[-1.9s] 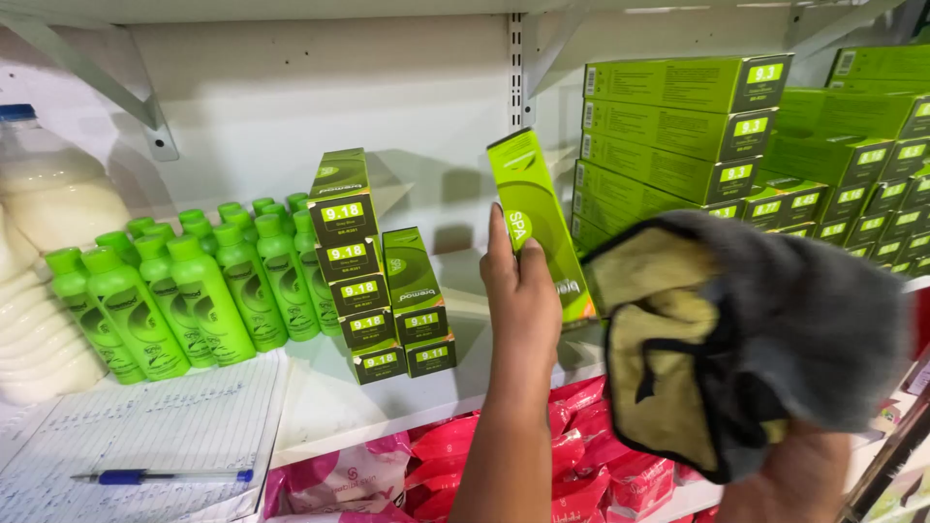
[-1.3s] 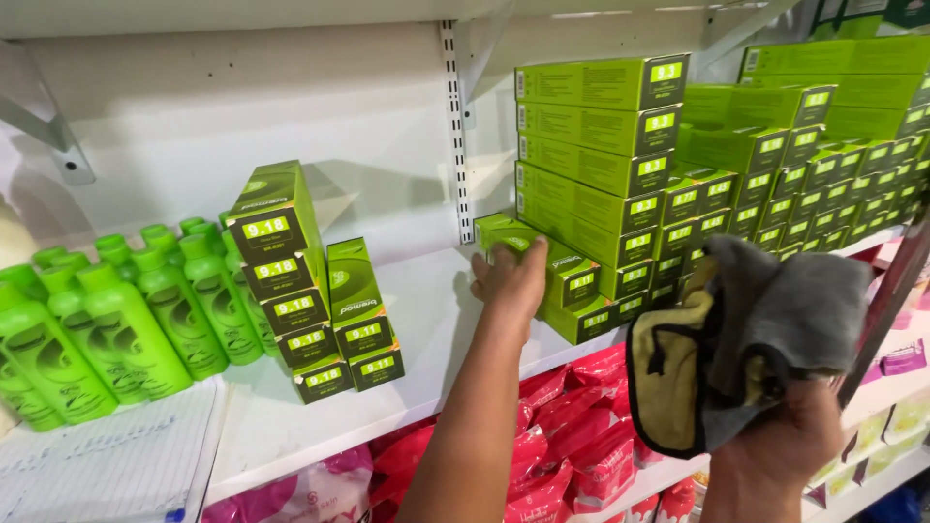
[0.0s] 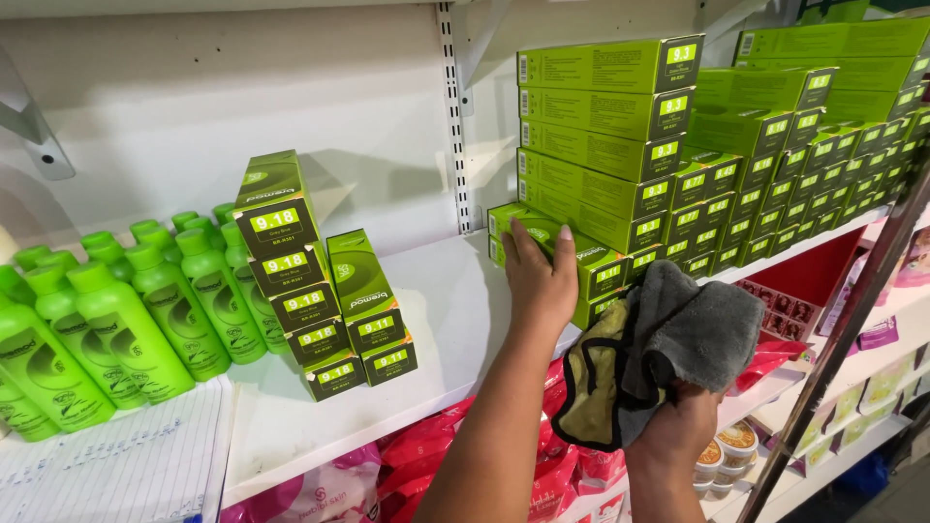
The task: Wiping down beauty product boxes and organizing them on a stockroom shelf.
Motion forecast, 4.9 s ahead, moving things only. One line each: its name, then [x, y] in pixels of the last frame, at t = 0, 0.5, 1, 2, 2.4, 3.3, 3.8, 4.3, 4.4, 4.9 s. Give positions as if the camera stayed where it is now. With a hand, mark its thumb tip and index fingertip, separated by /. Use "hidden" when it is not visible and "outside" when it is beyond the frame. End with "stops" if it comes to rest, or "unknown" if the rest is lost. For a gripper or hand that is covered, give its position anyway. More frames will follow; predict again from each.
grey and yellow cloth: [657, 353] [652, 351] [726, 363] [449, 315] [449, 315] [449, 315] [514, 367] [497, 282] [475, 293] [500, 208]
green 9.11 hair dye box: [561, 247] [556, 253] [557, 324] stops
green 9.11 hair dye box: [363, 285] [363, 285] [363, 285] [353, 293] [348, 301] [408, 269] [423, 269] [400, 216] [416, 198] [462, 287]
left hand: [568, 231]/[508, 219] [565, 234]/[506, 223] [528, 235]/[497, 196] [284, 364]/[263, 305] [308, 356]/[273, 319] [381, 320]/[383, 271] [392, 305]/[390, 263] [412, 275]/[361, 233] [422, 283]/[386, 236] [482, 344]/[419, 262]
right hand: [684, 358]/[695, 312] [673, 366]/[698, 335] [767, 329]/[774, 278] [363, 378]/[338, 297] [394, 389]/[351, 325] [493, 298]/[479, 240] [436, 329]/[442, 276] [525, 311]/[541, 238] [504, 317]/[517, 232] [488, 238]/[538, 177]

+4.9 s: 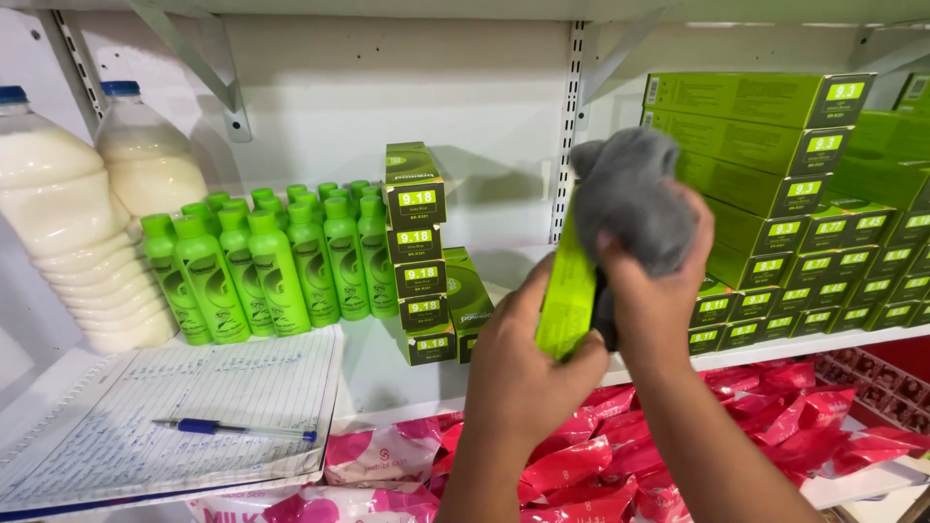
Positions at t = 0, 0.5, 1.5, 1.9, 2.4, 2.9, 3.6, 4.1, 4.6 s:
grey and yellow cloth: [632, 211] [603, 182] [651, 287] [677, 268] [673, 209] [621, 250] [559, 205] [519, 281] [519, 281]
green 9.11 hair dye box: [571, 283] [560, 276] [562, 230] [569, 239] [577, 278] [554, 261] [528, 262] [590, 209] [699, 221]
left hand: [594, 334]/[545, 249] [570, 349]/[535, 249] [585, 240]/[534, 214] [594, 271]/[536, 229] [550, 305]/[563, 252] [518, 282]/[559, 309] [518, 293]/[487, 247] [616, 239]/[542, 201] [732, 213]/[657, 219]
right hand: [612, 238]/[672, 188] [607, 191]/[626, 138] [611, 328]/[704, 272] [654, 280]/[703, 240] [648, 229]/[664, 206] [612, 269]/[616, 239] [566, 239]/[602, 181] [649, 331]/[679, 238] [734, 312]/[778, 238]

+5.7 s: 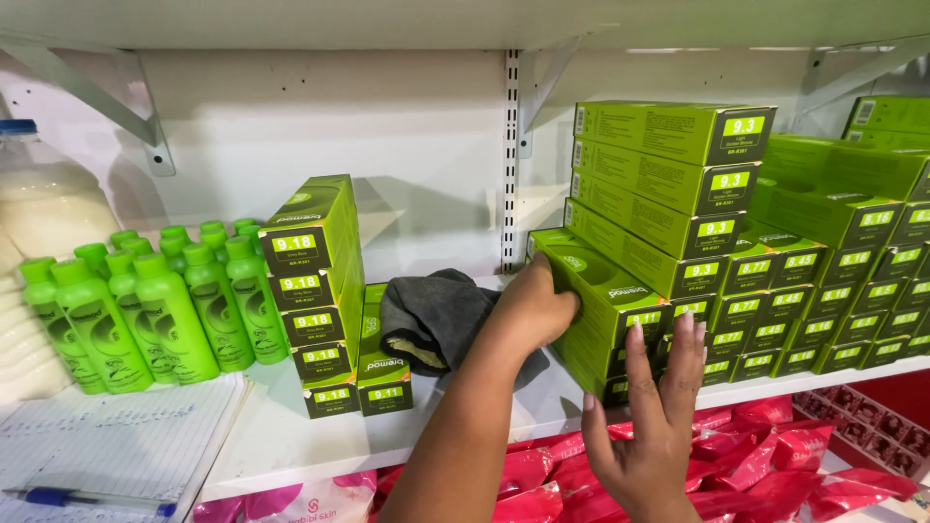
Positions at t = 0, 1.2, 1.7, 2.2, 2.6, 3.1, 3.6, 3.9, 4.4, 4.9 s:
grey and yellow cloth: [440, 320] [440, 320] [440, 320] [499, 367] [492, 338] [504, 245] [440, 233] [443, 159] [451, 152] [432, 178]
green 9.11 hair dye box: [599, 286] [404, 323] stops
green 9.11 hair dye box: [379, 356] [370, 307] [374, 316] [383, 293] [423, 274] [428, 238] [415, 203] [434, 230] [452, 248] [431, 250]
left hand: [572, 292]/[561, 256] [366, 338]/[361, 284] [397, 337]/[365, 265] [438, 272]/[384, 254] [425, 264]/[445, 276] [407, 237]/[437, 240] [389, 238]/[427, 226] [390, 229]/[433, 227] [412, 243]/[439, 253] [384, 241]/[441, 262]
right hand: [596, 392]/[634, 331] [400, 392]/[381, 326] [412, 392]/[387, 332] [423, 319]/[439, 295] [434, 287]/[463, 258] [493, 256]/[508, 210] [385, 263]/[389, 207] [404, 186]/[428, 166] [415, 175]/[423, 135] [425, 172]/[405, 193]

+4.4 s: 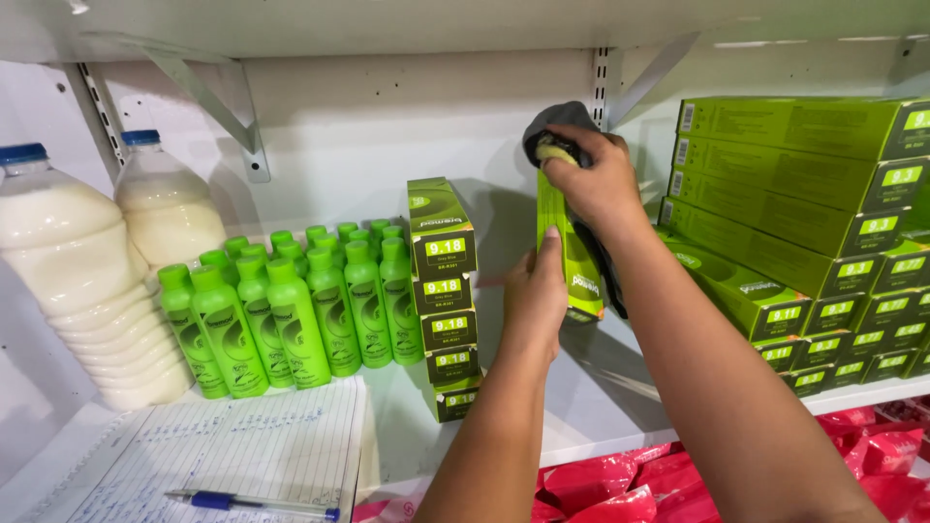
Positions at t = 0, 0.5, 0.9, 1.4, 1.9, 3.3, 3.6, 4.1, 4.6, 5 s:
grey and yellow cloth: [567, 145] [548, 171] [569, 179] [546, 193] [570, 221] [612, 296] [615, 322] [675, 330] stops
green 9.11 hair dye box: [567, 240] [548, 242] [556, 242] [571, 239] [534, 241] [541, 235] [532, 224] [681, 239] [767, 259] [759, 255]
left hand: [550, 233]/[565, 244] [523, 232]/[575, 252] [523, 239]/[576, 255] [539, 239]/[566, 252] [514, 245]/[535, 249] [528, 227]/[520, 208] [553, 226]/[479, 203] [639, 254]/[575, 179] [614, 291]/[597, 252] [694, 246]/[642, 211]
right hand: [547, 167]/[552, 129] [561, 164]/[533, 185] [578, 177]/[554, 191] [594, 163]/[557, 186] [556, 225]/[557, 219] [598, 307]/[640, 264] [568, 335]/[632, 253] [709, 325]/[779, 276] [838, 332]/[848, 253] [824, 370]/[886, 323]

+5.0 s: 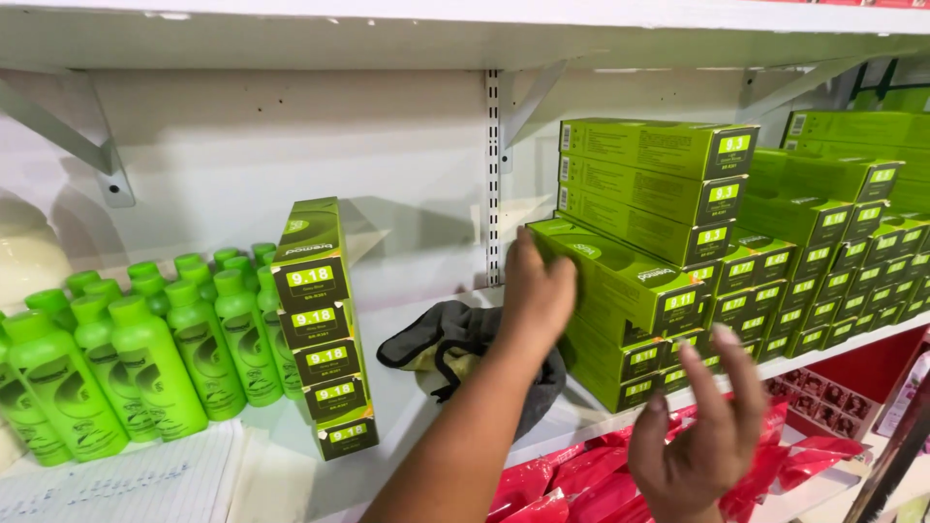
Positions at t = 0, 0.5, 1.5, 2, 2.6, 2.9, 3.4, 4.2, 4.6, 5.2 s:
grey and yellow cloth: [465, 353] [465, 353] [465, 353] [465, 353] [465, 353] [465, 353] [465, 353] [465, 353] [492, 446] [462, 345]
green 9.11 hair dye box: [613, 269] [593, 263] [593, 273] [588, 276] [571, 317] stops
green 9.18 hair dye box: [311, 250] [311, 250] [311, 250] [311, 250] [311, 250] [311, 250] [316, 261] [457, 291] [434, 270] [458, 292]
left hand: [561, 262]/[518, 229] [561, 253]/[523, 229] [610, 284]/[530, 240] [614, 294]/[535, 238] [538, 306]/[503, 242] [419, 427]/[348, 390] [287, 374]/[172, 331] [418, 305]/[451, 293] [423, 322]/[379, 261] [439, 340]/[410, 290]
right hand: [657, 379]/[695, 333] [593, 377]/[631, 317] [615, 376]/[658, 339] [608, 429]/[648, 386] [613, 429]/[597, 362] [427, 361]/[452, 256] [248, 338]/[289, 256] [490, 401]/[491, 309] [454, 405]/[446, 371] [444, 298]/[451, 233]

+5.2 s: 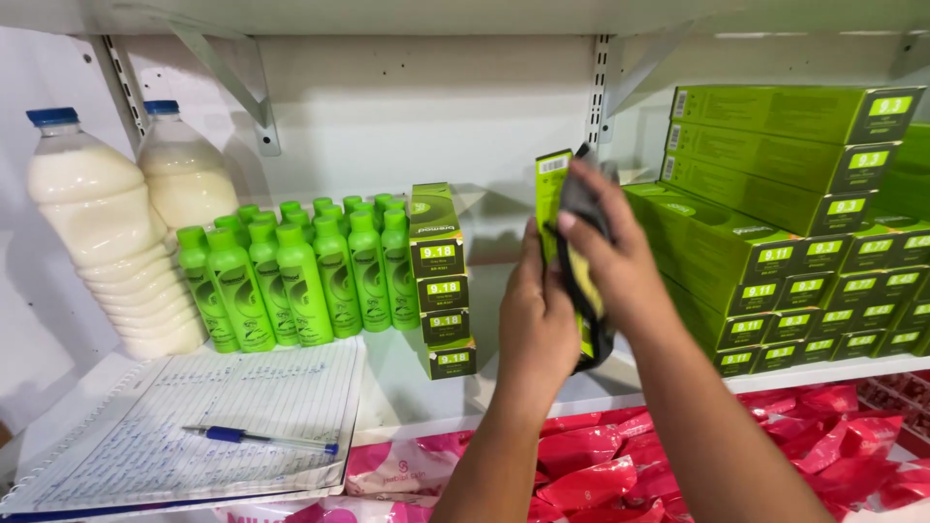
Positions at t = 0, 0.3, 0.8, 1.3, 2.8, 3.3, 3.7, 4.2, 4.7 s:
grey and yellow cloth: [584, 261] [588, 238] [611, 202] [634, 322] [574, 355] [580, 396] outside [771, 473] [764, 476]
green 9.18 hair dye box: [559, 240] [561, 287] [565, 278] [560, 247] [537, 245] [539, 243] [551, 288] [614, 321] [624, 329]
left hand: [555, 265]/[529, 221] [583, 329]/[537, 244] [540, 287]/[562, 258] [574, 240]/[533, 222] [520, 252]/[533, 221] [549, 237]/[537, 217] [581, 292]/[498, 264] [636, 304]/[566, 274] [649, 393]/[598, 285]
right hand: [564, 228]/[574, 172] [575, 186]/[581, 170] [630, 190]/[624, 157] [634, 329]/[664, 272] [513, 336]/[496, 316] [604, 433]/[555, 411] outside [790, 463]/[751, 397] [772, 458]/[737, 367]

